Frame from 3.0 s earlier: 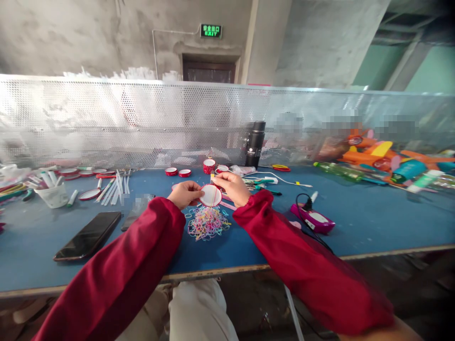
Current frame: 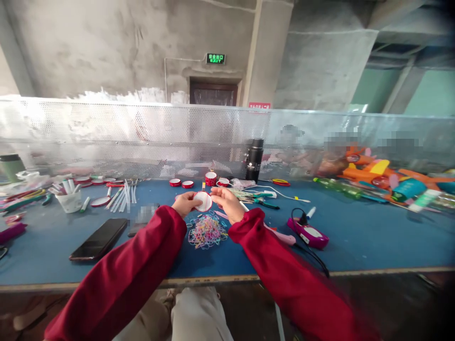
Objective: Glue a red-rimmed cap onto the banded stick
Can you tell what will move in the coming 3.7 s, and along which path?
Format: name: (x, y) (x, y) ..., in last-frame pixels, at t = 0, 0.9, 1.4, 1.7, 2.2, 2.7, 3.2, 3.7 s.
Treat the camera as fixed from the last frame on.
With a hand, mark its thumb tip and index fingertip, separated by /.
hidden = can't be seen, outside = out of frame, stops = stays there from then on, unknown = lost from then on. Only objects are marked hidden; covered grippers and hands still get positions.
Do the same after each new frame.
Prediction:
right hand: (211, 197)/(212, 191) (216, 195)/(216, 192) (210, 201)/(210, 200) (208, 206)/(210, 205) (212, 204)/(214, 205) stops

